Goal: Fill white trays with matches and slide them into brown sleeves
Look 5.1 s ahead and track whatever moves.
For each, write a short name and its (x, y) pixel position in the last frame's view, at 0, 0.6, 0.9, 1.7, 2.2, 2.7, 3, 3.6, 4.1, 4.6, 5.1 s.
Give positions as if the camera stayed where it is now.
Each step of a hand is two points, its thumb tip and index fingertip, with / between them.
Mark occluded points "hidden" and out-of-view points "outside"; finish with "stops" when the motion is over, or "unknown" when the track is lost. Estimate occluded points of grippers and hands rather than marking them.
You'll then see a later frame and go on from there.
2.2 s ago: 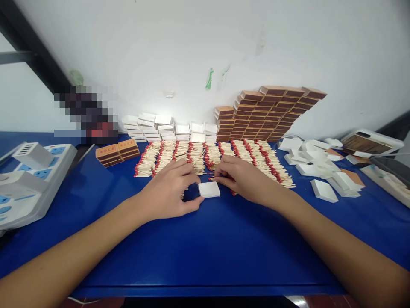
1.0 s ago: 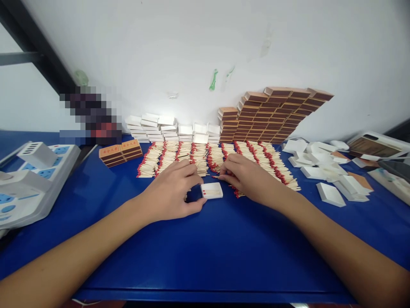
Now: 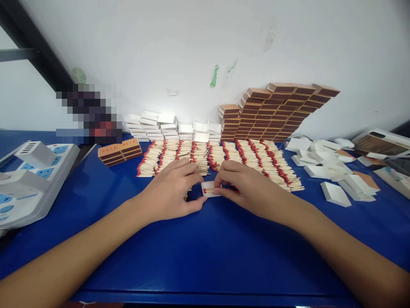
pinch of red-tipped matches: hidden hidden hidden (221, 171) (211, 181) hidden hidden hidden hidden hidden hidden
right hand: (216, 188)/(217, 191) (225, 169)/(223, 172) (223, 170)/(225, 175) (222, 170)/(223, 175) (214, 178)/(216, 183) (225, 168)/(223, 171) (223, 170)/(223, 173) (224, 170)/(224, 174) (225, 170)/(223, 174) (220, 171)/(221, 177) (222, 171)/(219, 174)

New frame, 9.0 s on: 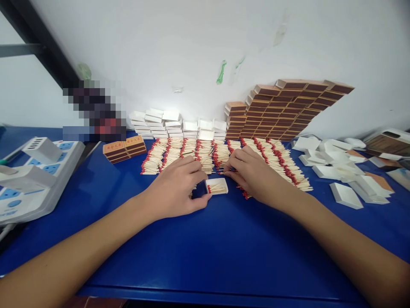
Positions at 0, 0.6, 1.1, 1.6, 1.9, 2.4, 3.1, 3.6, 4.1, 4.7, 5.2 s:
right hand: (225, 170)/(227, 175) (223, 176)/(223, 181) (226, 170)/(222, 170) (224, 170)/(223, 173) (224, 170)/(226, 175) (219, 176)/(220, 181) (224, 169)/(229, 174) stops

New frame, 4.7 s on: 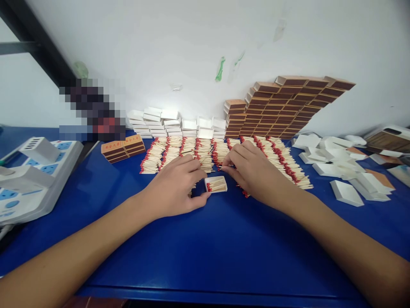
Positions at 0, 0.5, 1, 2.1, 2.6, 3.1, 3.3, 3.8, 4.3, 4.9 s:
right hand: (222, 166)/(227, 171) (222, 167)/(227, 171) (217, 179)/(219, 183) (228, 167)/(225, 170) (228, 166)/(230, 171) (227, 169)/(228, 173) (227, 168)/(225, 172) (225, 169)/(228, 174) (220, 180)/(220, 186) (225, 168)/(223, 169)

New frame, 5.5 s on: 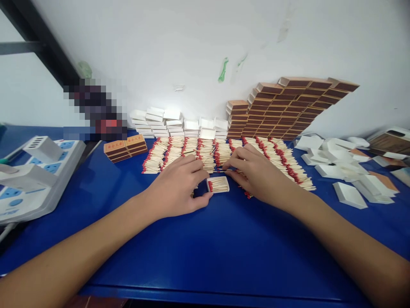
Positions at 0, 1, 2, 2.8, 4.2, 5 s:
right hand: (228, 170)/(225, 172) (221, 177)/(223, 183) (227, 166)/(231, 173) (222, 178)/(223, 183) (226, 167)/(230, 172) (223, 180)/(227, 185)

